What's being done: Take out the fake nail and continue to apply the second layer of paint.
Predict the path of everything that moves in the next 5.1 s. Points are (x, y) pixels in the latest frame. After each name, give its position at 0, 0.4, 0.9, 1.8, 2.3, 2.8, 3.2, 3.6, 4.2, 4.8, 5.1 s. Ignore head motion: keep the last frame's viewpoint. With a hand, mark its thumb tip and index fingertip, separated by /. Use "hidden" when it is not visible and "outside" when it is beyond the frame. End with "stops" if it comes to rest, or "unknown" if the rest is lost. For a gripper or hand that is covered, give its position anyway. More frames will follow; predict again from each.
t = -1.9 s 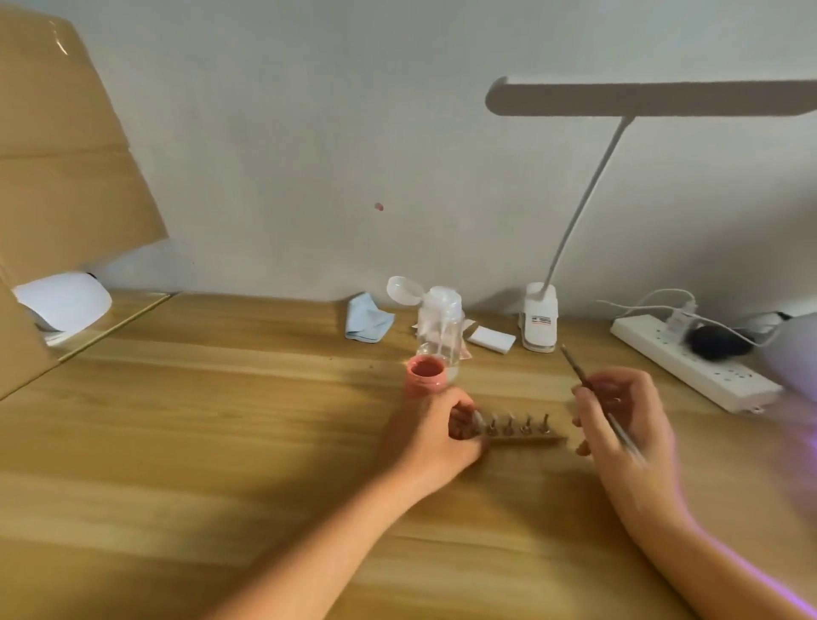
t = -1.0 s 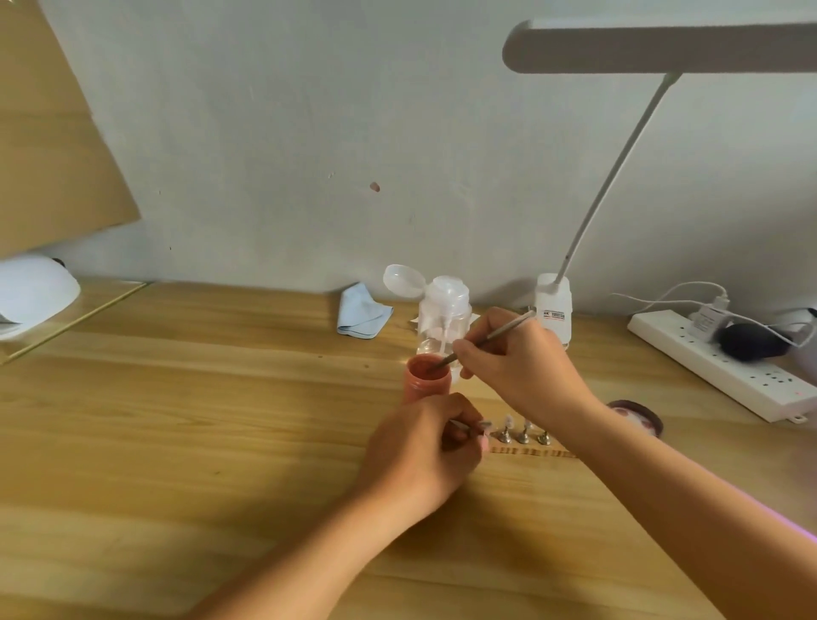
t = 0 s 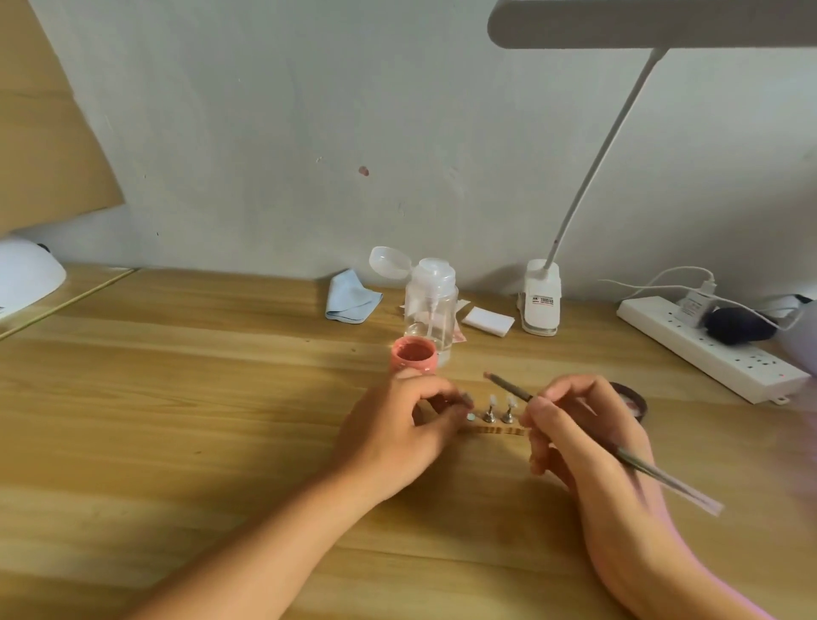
thin nail art brush: (600, 444) (597, 440) (611, 449) (614, 434) (461, 320) (582, 381) (593, 458) (584, 457) (590, 454) (597, 449) (602, 454)
right hand: (532, 406)/(539, 406) (524, 403)/(531, 416) (538, 402)/(543, 404) (538, 395)/(539, 388) (420, 325)/(440, 334) (558, 345)/(535, 337) (527, 426)/(525, 430) (523, 425)/(522, 427) (529, 417)/(528, 430) (538, 410)/(534, 423) (533, 416)/(535, 425)

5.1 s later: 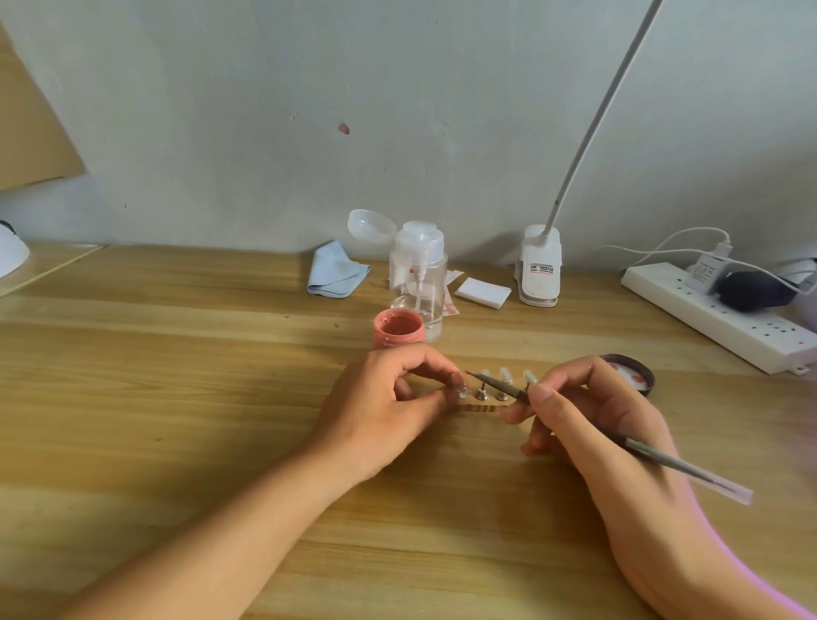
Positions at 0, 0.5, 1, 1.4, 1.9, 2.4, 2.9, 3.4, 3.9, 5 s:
left hand: (458, 391)/(462, 384) (459, 387)/(466, 378) (462, 385)/(466, 370) (459, 386)/(469, 369) (458, 387)/(472, 366) (458, 385)/(472, 366) (457, 385)/(471, 366) (459, 379)/(469, 371) (459, 386)/(468, 369) (457, 386)/(465, 379)
right hand: (530, 392)/(532, 403) (519, 398)/(525, 402) (512, 396)/(525, 406) (525, 399)/(536, 409) (531, 390)/(537, 385) (520, 402)/(528, 403) (536, 392)/(543, 399) (514, 401)/(528, 406) (539, 383)/(540, 397) (509, 398)/(522, 403)

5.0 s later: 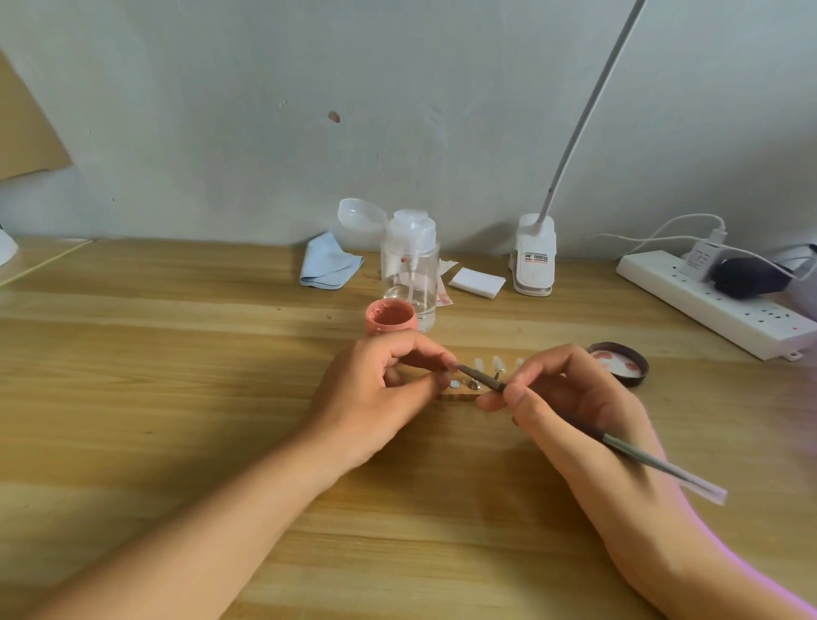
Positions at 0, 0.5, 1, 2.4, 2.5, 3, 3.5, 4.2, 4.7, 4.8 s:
thin nail art brush: (591, 432) (596, 435) (594, 429) (596, 416) (592, 418) (598, 423) (602, 427) (427, 264) (599, 353) (614, 385)
right hand: (500, 386)/(513, 391) (500, 392)/(517, 391) (515, 384)/(518, 391) (523, 385)/(528, 375) (521, 387)/(523, 377) (512, 390)/(524, 380) (517, 381)/(538, 357) (405, 267)/(414, 277) (557, 335)/(554, 351) (554, 361)/(548, 371)

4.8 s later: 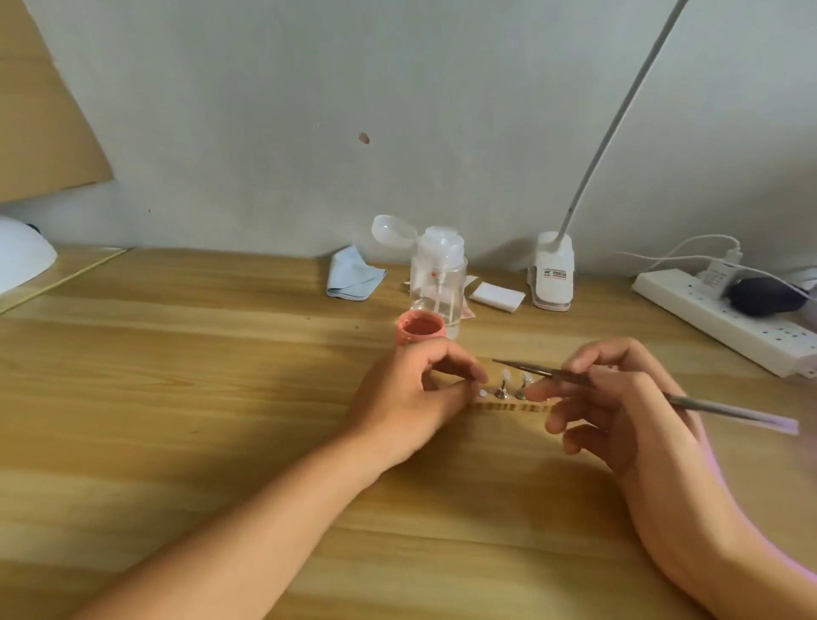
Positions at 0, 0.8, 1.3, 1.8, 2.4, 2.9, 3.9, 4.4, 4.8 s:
thin nail art brush: (645, 395) (623, 425) (626, 428) (635, 426) (635, 428) (631, 430) stops
right hand: (584, 372)/(580, 381) (532, 385)/(548, 392) (532, 391)/(551, 394) (545, 390)/(559, 392) (542, 388)/(553, 392) (540, 388)/(553, 397) (547, 387)/(557, 389) (538, 389)/(555, 396) (531, 391)/(550, 395)

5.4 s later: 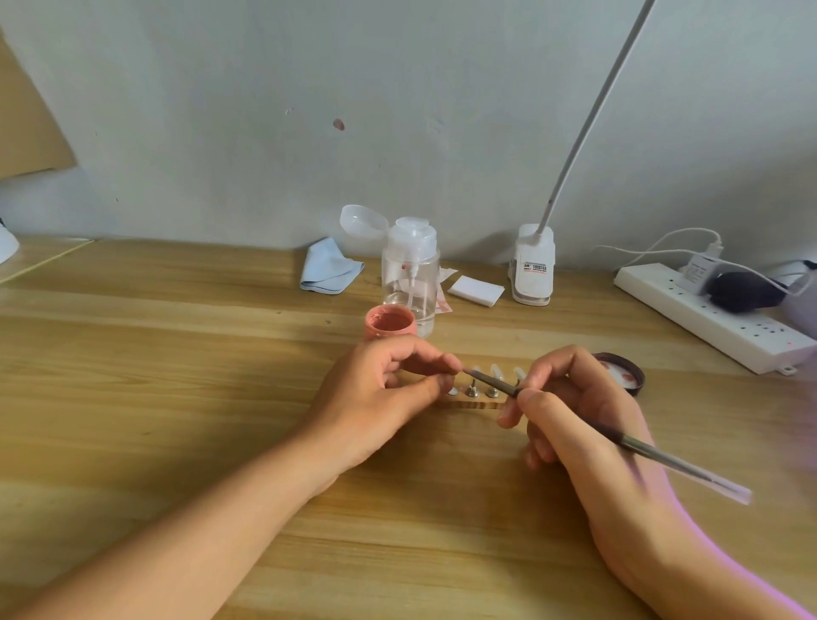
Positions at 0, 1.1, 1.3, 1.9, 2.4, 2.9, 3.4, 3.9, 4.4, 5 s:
thin nail art brush: (606, 432) (604, 430) (604, 428) (616, 426) (606, 423) (572, 417) (544, 399) (554, 396) (596, 414) (610, 419)
small pink paint jar: (389, 322) (389, 322) (389, 322) (389, 322) (389, 322) (390, 336) (417, 332) (423, 339) (378, 333) (381, 323)
left hand: (458, 378)/(465, 371) (453, 381)/(461, 371) (450, 380)/(457, 370) (455, 384)/(462, 375) (466, 394)/(451, 376) (409, 364)/(367, 315) (432, 363)/(399, 304) (446, 372)/(405, 308) (389, 354)/(353, 307) (462, 410)/(442, 378)
right hand: (515, 394)/(527, 400) (514, 388)/(524, 393) (517, 385)/(525, 393) (526, 376)/(540, 390) (531, 377)/(543, 385) (535, 401)/(512, 377) (503, 395)/(484, 365) (510, 385)/(503, 358) (547, 386)/(532, 375) (543, 383)/(538, 387)

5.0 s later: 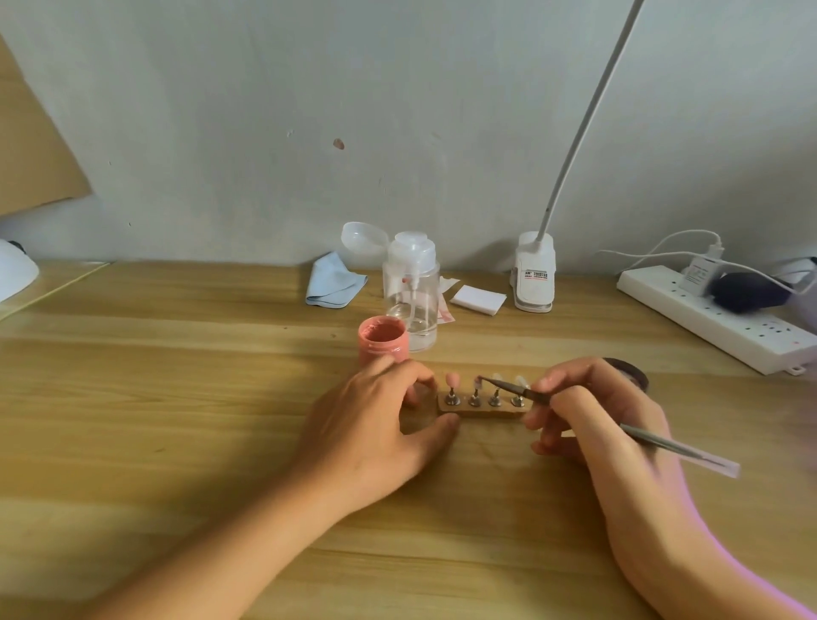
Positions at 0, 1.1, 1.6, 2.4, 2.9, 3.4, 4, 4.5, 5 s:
thin nail art brush: (609, 426) (610, 444) (611, 446) (616, 441) (615, 434) (620, 434) (607, 442) (607, 445) (614, 444)
left hand: (464, 419)/(444, 389) (444, 409)/(438, 388) stops
right hand: (543, 391)/(537, 395) (504, 399)/(523, 405) (515, 403)/(523, 399) (521, 397)/(525, 399) (529, 385)/(531, 395) (531, 388)/(534, 401) (510, 397)/(523, 396) (509, 404)/(519, 400) (516, 406)/(526, 402)

